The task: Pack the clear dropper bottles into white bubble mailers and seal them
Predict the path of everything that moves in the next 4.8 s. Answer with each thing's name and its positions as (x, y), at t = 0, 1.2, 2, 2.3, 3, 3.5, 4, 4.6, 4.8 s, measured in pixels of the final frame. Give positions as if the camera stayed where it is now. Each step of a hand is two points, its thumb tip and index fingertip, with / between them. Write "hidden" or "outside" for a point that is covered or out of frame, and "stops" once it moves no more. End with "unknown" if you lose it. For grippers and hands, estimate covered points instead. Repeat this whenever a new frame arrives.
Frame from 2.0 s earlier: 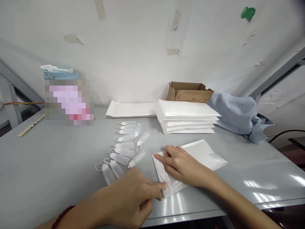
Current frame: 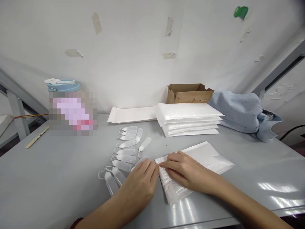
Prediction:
white bubble mailer: (195, 168) (196, 170) (199, 173) (201, 173) (205, 177) (201, 160) (201, 150) (196, 149) (196, 148)
left hand: (152, 176)/(158, 170) (156, 162)/(154, 168) (165, 182)/(162, 176) (165, 181)/(160, 179) (175, 183)/(182, 182) (174, 155)/(173, 165) (180, 148)/(181, 149) (169, 149)/(171, 151) (141, 129)/(141, 131)
right hand: (168, 169)/(159, 167) (167, 164)/(170, 162) (163, 158)/(170, 165) (162, 161)/(167, 163) (165, 159)/(180, 171) (225, 134)/(223, 139) (214, 133)/(214, 146) (189, 141)/(194, 147) (190, 141)/(193, 147)

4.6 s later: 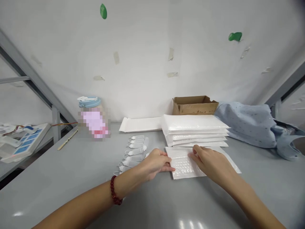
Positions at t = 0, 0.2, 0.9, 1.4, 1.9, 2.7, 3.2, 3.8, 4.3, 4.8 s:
white bubble mailer: (142, 124) (142, 124) (145, 123) (141, 123) (160, 126) (177, 162) (174, 183) (180, 171) (186, 162) (186, 162)
clear dropper bottle: (151, 152) (151, 152) (151, 152) (151, 152) (151, 152) (151, 152) (151, 152) (151, 154) (150, 155) (146, 148)
left hand: (172, 160)/(174, 161) (146, 138)/(147, 140) (134, 130)/(134, 126) (115, 126)/(116, 128) (127, 162)/(129, 165) (139, 153)/(142, 142) (152, 181)/(154, 179) (145, 156)/(138, 168) (151, 166)/(152, 166) (139, 150)/(140, 152)
right hand: (193, 153)/(198, 160) (195, 153)/(198, 159) (192, 152)/(194, 161) (185, 152)/(186, 159) (195, 139)/(185, 152) (202, 153)/(200, 147) (167, 208)/(160, 156) (175, 178)/(164, 154) (181, 164)/(173, 148) (181, 165)/(173, 148)

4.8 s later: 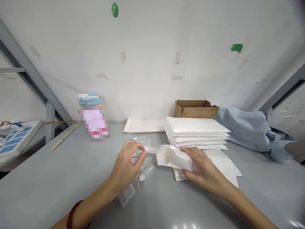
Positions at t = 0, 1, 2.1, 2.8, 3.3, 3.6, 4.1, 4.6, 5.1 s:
white bubble mailer: (192, 164) (193, 165) (188, 171) (190, 174) (192, 178) (189, 178) (189, 177) (191, 178) (192, 179)
clear dropper bottle: (147, 172) (148, 172) (159, 170) hidden hidden hidden hidden hidden hidden
clear dropper bottle: (148, 142) (148, 142) (148, 142) (148, 142) (148, 142) (148, 142) (149, 147) (143, 142) (160, 171)
left hand: (145, 152)/(145, 154) (150, 168)/(149, 164) (155, 173)/(162, 168) (157, 169)/(164, 172) (161, 171)/(155, 186) (155, 165)/(156, 179) (146, 152)/(146, 154) (129, 138)/(129, 141) (159, 173)/(160, 179)
right hand: (186, 168)/(178, 150) (185, 167)/(183, 143) (182, 177)/(173, 152) (179, 180)/(170, 156) (178, 183)/(169, 160) (176, 187)/(167, 159) (181, 187)/(169, 158) (199, 190)/(181, 152) (186, 191)/(170, 157)

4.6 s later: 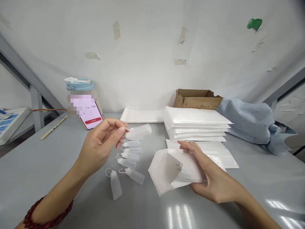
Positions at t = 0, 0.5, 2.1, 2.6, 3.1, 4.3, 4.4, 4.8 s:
white bubble mailer: (190, 169) (190, 170) (189, 175) (187, 171) (195, 175) (202, 165) (207, 164) (209, 153)
clear dropper bottle: (139, 132) (157, 162) hidden hidden hidden hidden hidden hidden
left hand: (123, 127)/(123, 131) (156, 164)/(157, 170) (158, 157)/(161, 160) (150, 162)/(148, 171) (155, 169)/(161, 177) (160, 168)/(168, 168) (163, 167)/(167, 174) (184, 169)/(184, 172)
right hand: (196, 181)/(180, 143) (183, 181)/(167, 148) (180, 156)/(178, 161) (173, 171)/(168, 171) (166, 183)/(159, 170) (188, 191)/(173, 177) (188, 183)/(178, 175) (181, 166)/(172, 164)

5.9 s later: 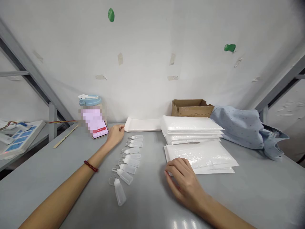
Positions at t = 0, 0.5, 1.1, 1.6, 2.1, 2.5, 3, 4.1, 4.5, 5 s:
white bubble mailer: (144, 125) (144, 124) (145, 124) (133, 119) (142, 148) (147, 165) (159, 193) (171, 183) (173, 177) (172, 176)
left hand: (127, 128)/(126, 125) (129, 130)/(127, 126) (130, 128)/(128, 125) (118, 121)/(113, 120) unknown
right hand: (170, 172)/(166, 176) (169, 172)/(164, 176) (168, 172)/(163, 176) (171, 169)/(167, 172) (178, 155)/(171, 152) (180, 156)/(174, 151) (172, 178)/(166, 171) (155, 193)/(145, 161) (155, 185)/(150, 162) (153, 185)/(149, 156)

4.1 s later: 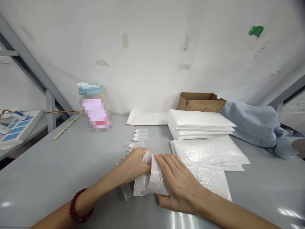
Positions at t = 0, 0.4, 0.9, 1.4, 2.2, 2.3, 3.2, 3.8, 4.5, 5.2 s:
white bubble mailer: (183, 181) (184, 175) (184, 174) (183, 173) (185, 171) (185, 171) (188, 172) (186, 170) (185, 171) (188, 171)
clear dropper bottle: (131, 171) (131, 171) (131, 175) (131, 165) (140, 155) (147, 156) hidden hidden hidden hidden
clear dropper bottle: (126, 191) (126, 191) (126, 191) (126, 191) (126, 191) (126, 191) (126, 191) (127, 188) (147, 159) hidden
left hand: (155, 168)/(145, 164) (135, 158)/(133, 158) (129, 174)/(129, 170) (130, 170)/(132, 167) (140, 158)/(141, 155) (145, 159)/(146, 152) (152, 164)/(154, 168) (125, 192)/(131, 184) (148, 160)/(153, 154) (155, 161)/(151, 173)
right hand: (164, 189)/(153, 157) (164, 181)/(158, 158) (161, 182)/(156, 152) (161, 180)/(157, 150) (162, 176)/(159, 149) (161, 176)/(159, 149) (162, 174)/(159, 150) (163, 172)/(160, 148) stops

